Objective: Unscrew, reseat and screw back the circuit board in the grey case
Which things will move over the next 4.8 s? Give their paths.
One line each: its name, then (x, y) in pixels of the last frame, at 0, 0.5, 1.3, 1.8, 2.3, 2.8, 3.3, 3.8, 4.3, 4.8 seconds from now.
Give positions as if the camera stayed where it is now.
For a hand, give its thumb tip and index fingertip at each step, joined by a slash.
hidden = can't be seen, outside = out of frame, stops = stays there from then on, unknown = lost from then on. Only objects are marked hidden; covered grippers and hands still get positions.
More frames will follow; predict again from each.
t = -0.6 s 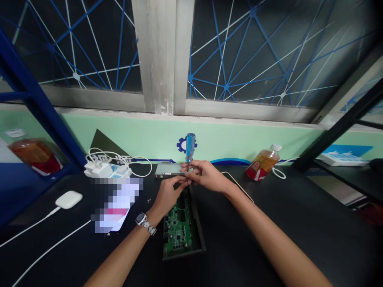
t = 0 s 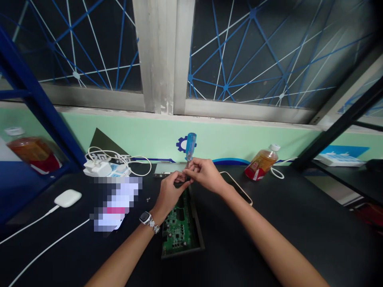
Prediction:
left hand: (191, 182)/(187, 181) (188, 181)/(191, 179) (189, 181)/(188, 181) (189, 181)/(191, 178) (190, 181)/(188, 182) (189, 181)/(193, 180) (189, 180)/(194, 180) (188, 181)/(193, 178) (187, 182)/(192, 180) (177, 184)/(184, 185)
right hand: (185, 172)/(188, 173) (185, 173)/(182, 167) (184, 172)/(188, 171) (185, 172)/(183, 172) (183, 171)/(189, 174) (184, 173)/(186, 174) (185, 166)/(183, 162) (186, 165)/(185, 162) (188, 164)/(190, 162) (185, 162)/(196, 163)

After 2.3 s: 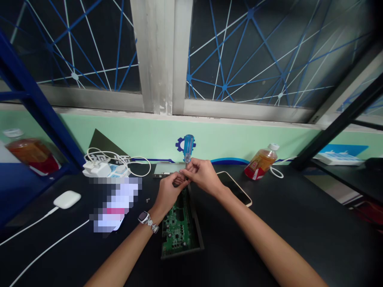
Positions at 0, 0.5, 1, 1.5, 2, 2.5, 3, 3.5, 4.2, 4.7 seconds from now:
blue-handled screwdriver: (187, 159) (189, 159) (189, 159) (188, 159) (190, 160) (190, 160) (190, 160) (194, 157) (197, 157) (199, 156)
small screw: (147, 200) (147, 200) (147, 200) (147, 200) (147, 200) hidden hidden hidden (163, 189) (164, 187)
left hand: (189, 181)/(187, 182) (188, 181)/(192, 180) (188, 180)/(193, 180) (188, 181)/(193, 178) (186, 182)/(191, 180) (176, 184)/(183, 186) (158, 187)/(159, 189) (146, 196)/(148, 198) (163, 186)/(161, 193) (165, 185)/(162, 193)
right hand: (182, 172)/(188, 174) (183, 173)/(185, 174) (184, 167)/(182, 163) (185, 165)/(184, 162) (187, 164)/(189, 163) (184, 163)/(195, 163) (182, 166)/(185, 165) (186, 159)/(186, 163) (186, 158)/(189, 164) (189, 155)/(192, 161)

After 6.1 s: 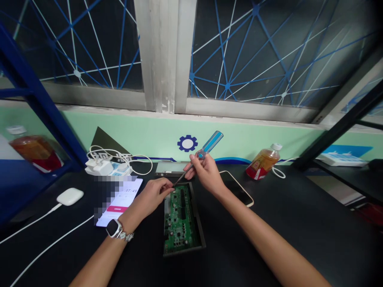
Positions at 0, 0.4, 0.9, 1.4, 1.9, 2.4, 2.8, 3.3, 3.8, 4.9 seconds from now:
blue-handled screwdriver: (202, 154) (201, 153) (190, 158) (187, 158) (185, 158) stops
grey case with green circuit board: (183, 219) (183, 219) (194, 219) stops
small screw: (173, 187) (181, 184) hidden hidden hidden hidden hidden hidden hidden hidden
left hand: (174, 189)/(173, 191) (169, 186)/(173, 183) (176, 185)/(180, 186) (176, 185)/(180, 187) (182, 183)/(183, 178) (181, 180)/(184, 179) (183, 181)/(185, 177) (184, 179)/(181, 180) (181, 180)/(185, 180) (181, 180)/(186, 181)
right hand: (191, 155)/(193, 160) (192, 155)/(193, 161) (183, 161)/(185, 163) (179, 162)/(182, 164) (177, 163)/(181, 167) (176, 169)/(177, 168) (179, 170)/(175, 170) (176, 170)/(180, 172) (180, 171)/(175, 171) (177, 171)/(175, 170)

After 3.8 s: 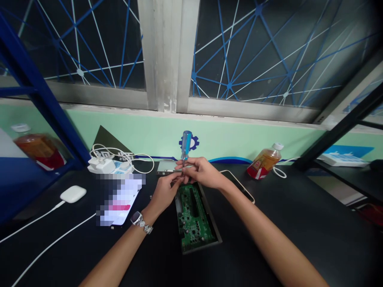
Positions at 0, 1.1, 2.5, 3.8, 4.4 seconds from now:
right hand: (182, 170)/(178, 169) (180, 170)/(177, 168) (179, 167)/(183, 171) (180, 159)/(193, 161) (184, 159)/(176, 155)

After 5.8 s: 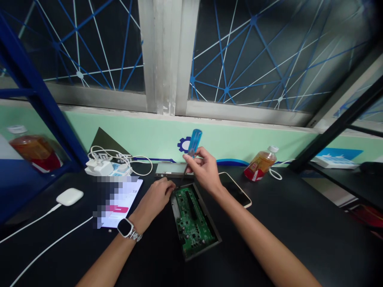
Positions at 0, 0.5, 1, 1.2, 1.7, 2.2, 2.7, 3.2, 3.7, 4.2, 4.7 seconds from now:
blue-handled screwdriver: (191, 155) (236, 176) (229, 177) (225, 178) (220, 181) (219, 182) (225, 180) (229, 181) (227, 182) (228, 180) (198, 147)
grey case with green circuit board: (194, 221) (201, 237) (182, 232) (170, 233) (166, 223) stops
small screw: (150, 199) (150, 199) (150, 199) (150, 199) (150, 199) (164, 194) (180, 189) (181, 186) (180, 183) (180, 182) (183, 186)
left hand: (172, 187)/(176, 190) (203, 210)/(204, 199) (185, 207)/(189, 194) (167, 204)/(174, 192) (149, 197)/(150, 197) (157, 190)/(157, 194) (177, 183)/(178, 185) (178, 185)/(179, 187) (175, 183)/(177, 185) (175, 183)/(177, 184) (173, 189)/(179, 181)
right hand: (187, 156)/(193, 157) (239, 167)/(235, 171) (225, 173)/(227, 176) (221, 175)/(223, 177) (214, 180)/(218, 180) (213, 181)/(218, 180) (218, 178)/(222, 178) (221, 179)/(224, 178) (220, 181)/(222, 181) (218, 180)/(219, 181) (193, 155)/(193, 160)

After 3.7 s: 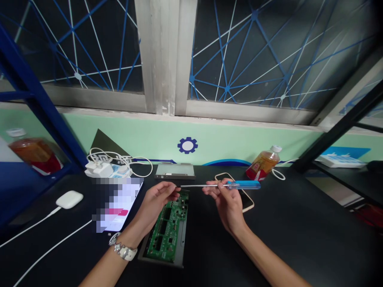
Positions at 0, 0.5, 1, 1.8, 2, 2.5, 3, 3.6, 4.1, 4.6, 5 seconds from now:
blue-handled screwdriver: (228, 185) (229, 184) (198, 149) (191, 162) (190, 161) (194, 161) (191, 161) stops
grey case with green circuit board: (166, 227) (166, 227) (166, 227) (179, 227) stops
left hand: (175, 186)/(177, 188) (175, 186)/(176, 187) (173, 193)/(179, 184) (169, 200)/(181, 190) (177, 195)/(183, 188) (194, 183)/(191, 183) (191, 183)/(195, 181) (193, 184)/(192, 184) (191, 183)/(195, 184) (194, 185)/(191, 183) (190, 182)/(194, 185)
right hand: (221, 184)/(223, 184) (219, 183)/(220, 184) (192, 157)/(192, 162) (185, 170)/(188, 173) (185, 170)/(188, 173) (185, 170)/(192, 171) (188, 174)/(184, 175) (183, 173)/(190, 175) (189, 172)/(187, 175) (184, 171)/(192, 173) (186, 174)/(185, 175)

